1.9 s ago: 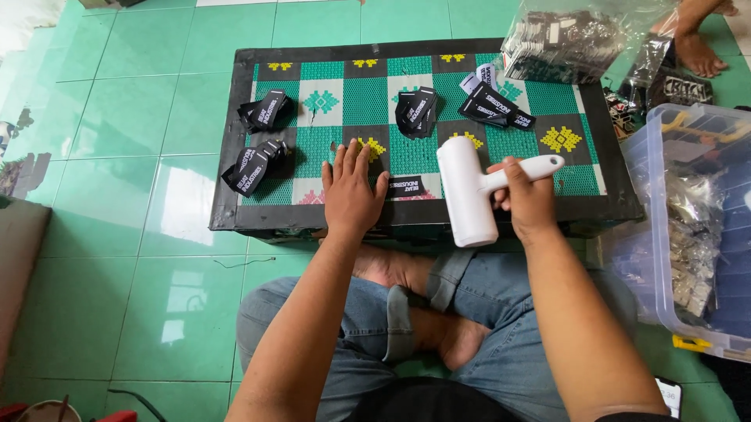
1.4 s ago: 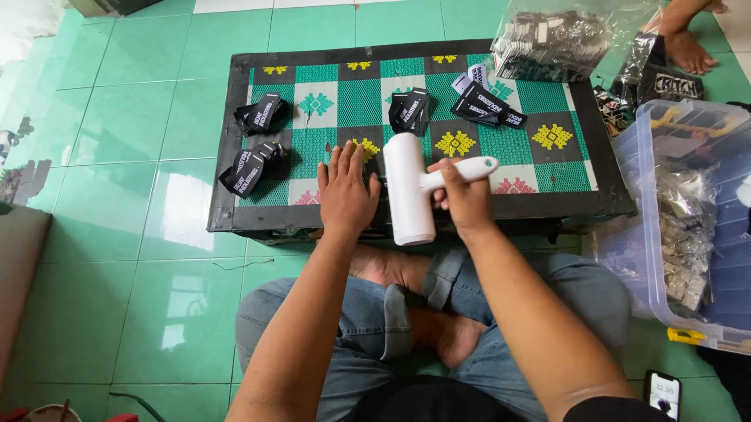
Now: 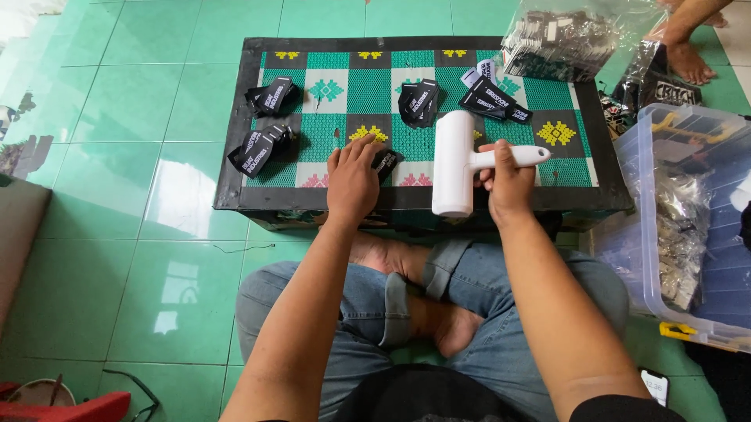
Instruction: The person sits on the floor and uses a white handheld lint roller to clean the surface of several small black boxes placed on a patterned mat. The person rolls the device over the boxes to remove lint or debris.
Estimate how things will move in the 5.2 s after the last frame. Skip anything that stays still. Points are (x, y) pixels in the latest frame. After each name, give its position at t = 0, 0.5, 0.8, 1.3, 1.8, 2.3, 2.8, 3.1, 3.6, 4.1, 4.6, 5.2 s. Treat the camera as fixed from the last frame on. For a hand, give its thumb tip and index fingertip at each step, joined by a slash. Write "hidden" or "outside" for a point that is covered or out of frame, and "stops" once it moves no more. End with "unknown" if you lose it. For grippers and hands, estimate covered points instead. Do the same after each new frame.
white lint roller: (467, 162) (465, 164) (466, 164) (464, 162) (457, 161) (445, 165) (450, 161) (448, 165) (446, 165) (445, 166) (453, 165) (446, 166)
black label with white lettering: (386, 163) (400, 165) (412, 173) (415, 169) stops
left hand: (369, 170)/(382, 146) (383, 174)/(387, 151) (383, 176)/(395, 144) (399, 178)/(418, 156) (409, 177)/(417, 143) (413, 179)/(413, 152) (409, 181)/(411, 146) (411, 181)/(410, 150) stops
right hand: (502, 141)/(482, 147) (496, 139)/(478, 147) (499, 141)/(481, 148) (497, 138)/(480, 145) (496, 137)/(475, 145) (477, 141)/(459, 151) (488, 139)/(467, 147) (480, 140)/(461, 150) (479, 142)/(461, 151) (468, 138)/(454, 149) (471, 137)/(461, 148) (466, 139)/(455, 150)

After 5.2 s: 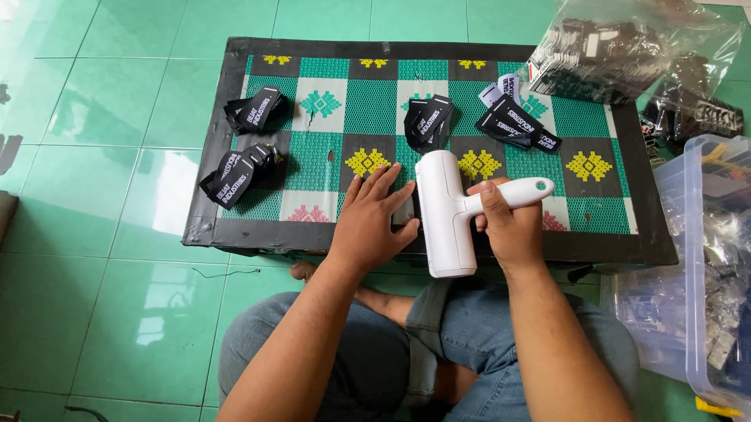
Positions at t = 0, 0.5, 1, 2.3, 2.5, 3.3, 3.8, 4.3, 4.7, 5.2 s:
white lint roller: (458, 210) (471, 205) (461, 211) (466, 211) (468, 210) (484, 201) stops
black label with white lettering: (415, 204) (422, 206) (417, 204) (421, 207) (423, 207) (424, 207) (433, 216) (346, 193) (223, 174) (237, 170)
left hand: (415, 222)/(415, 186) (415, 222)/(415, 185) (415, 221)/(415, 185) (416, 221)/(415, 183) (416, 221)/(416, 183) (418, 222)/(410, 189) (419, 215)/(426, 189) (327, 192)/(331, 176) (202, 184)/(199, 179) (258, 192)/(226, 147)
right hand: (484, 180)/(470, 190) (511, 175)/(488, 183) (486, 180)/(471, 191) (490, 178)/(477, 190) (491, 178)/(478, 191) (521, 170)/(499, 179) (530, 166)/(503, 177) stops

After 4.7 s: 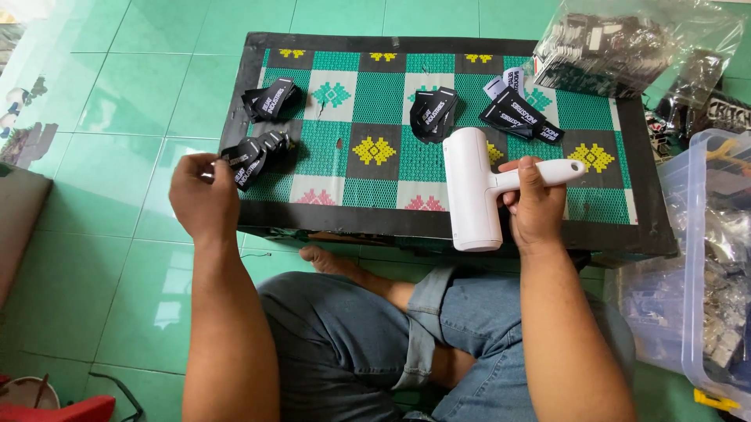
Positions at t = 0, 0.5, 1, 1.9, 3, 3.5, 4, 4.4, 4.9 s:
white lint roller: (485, 186) (485, 188) (487, 189) (488, 188) (489, 189) (489, 188) (487, 184) (487, 188) (462, 192)
black label with white lettering: (437, 113) (437, 113) (437, 113) (437, 113) (437, 110) (436, 105) (418, 165) (414, 174) (414, 188)
left hand: (219, 165)/(216, 160) (270, 175)/(242, 132) (259, 171)/(251, 137) (428, 115)/(422, 98) (430, 119)/(415, 110) (429, 123)/(420, 116) (406, 171)/(405, 154) (399, 191)/(400, 181) (405, 191)/(410, 181)
right hand: (527, 154)/(503, 165) (525, 155)/(501, 165) (524, 156)/(499, 167) (528, 159)/(503, 168) (523, 156)/(500, 167) (523, 156)/(500, 166) (519, 153)/(498, 162) (524, 162)/(502, 170) (500, 169)/(478, 177)

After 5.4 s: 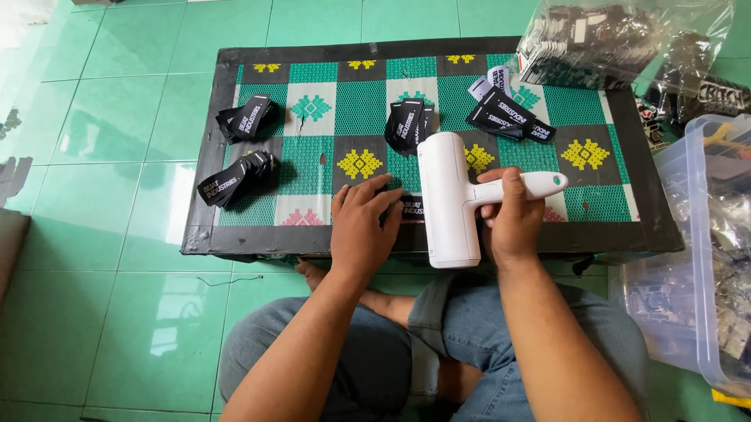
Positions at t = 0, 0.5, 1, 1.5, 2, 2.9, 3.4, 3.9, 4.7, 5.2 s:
white lint roller: (461, 198) (447, 216) (466, 211) (458, 215) (469, 215) (474, 217) (449, 208) (482, 206) (451, 218) (469, 221)
left hand: (398, 203)/(401, 192) (399, 206)/(394, 187) (397, 207)/(392, 185) (404, 204)/(388, 175) (405, 207)/(389, 180) (406, 207)/(391, 183) stops
right hand: (510, 172)/(480, 180) (471, 185)/(456, 196) (487, 180)/(475, 192) (492, 184)/(472, 194) (490, 184)/(479, 195) (500, 187)/(486, 198) (474, 179)/(458, 188) (517, 174)/(497, 183) (476, 190)/(460, 195) (497, 190)/(480, 193)

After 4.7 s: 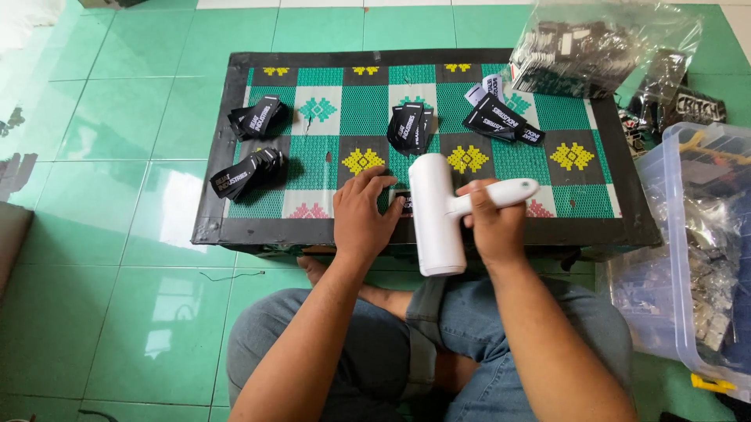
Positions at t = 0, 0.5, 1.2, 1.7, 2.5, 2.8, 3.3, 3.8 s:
white lint roller: (449, 211) (466, 214) (451, 218) (457, 213) (453, 214) (454, 212) (469, 209) (477, 200)
left hand: (400, 200)/(394, 181) (400, 199)/(393, 183) (401, 203)/(394, 187) (400, 199)/(395, 184) (397, 202)/(394, 187) (396, 201)/(393, 188) (397, 203)/(396, 189) (392, 211)/(404, 196)
right hand: (472, 185)/(458, 190) (491, 185)/(476, 188) (477, 187)/(460, 195) (483, 183)/(467, 190) (473, 185)/(460, 194) (479, 182)/(463, 191) (487, 179)/(475, 189) (506, 169)/(487, 177)

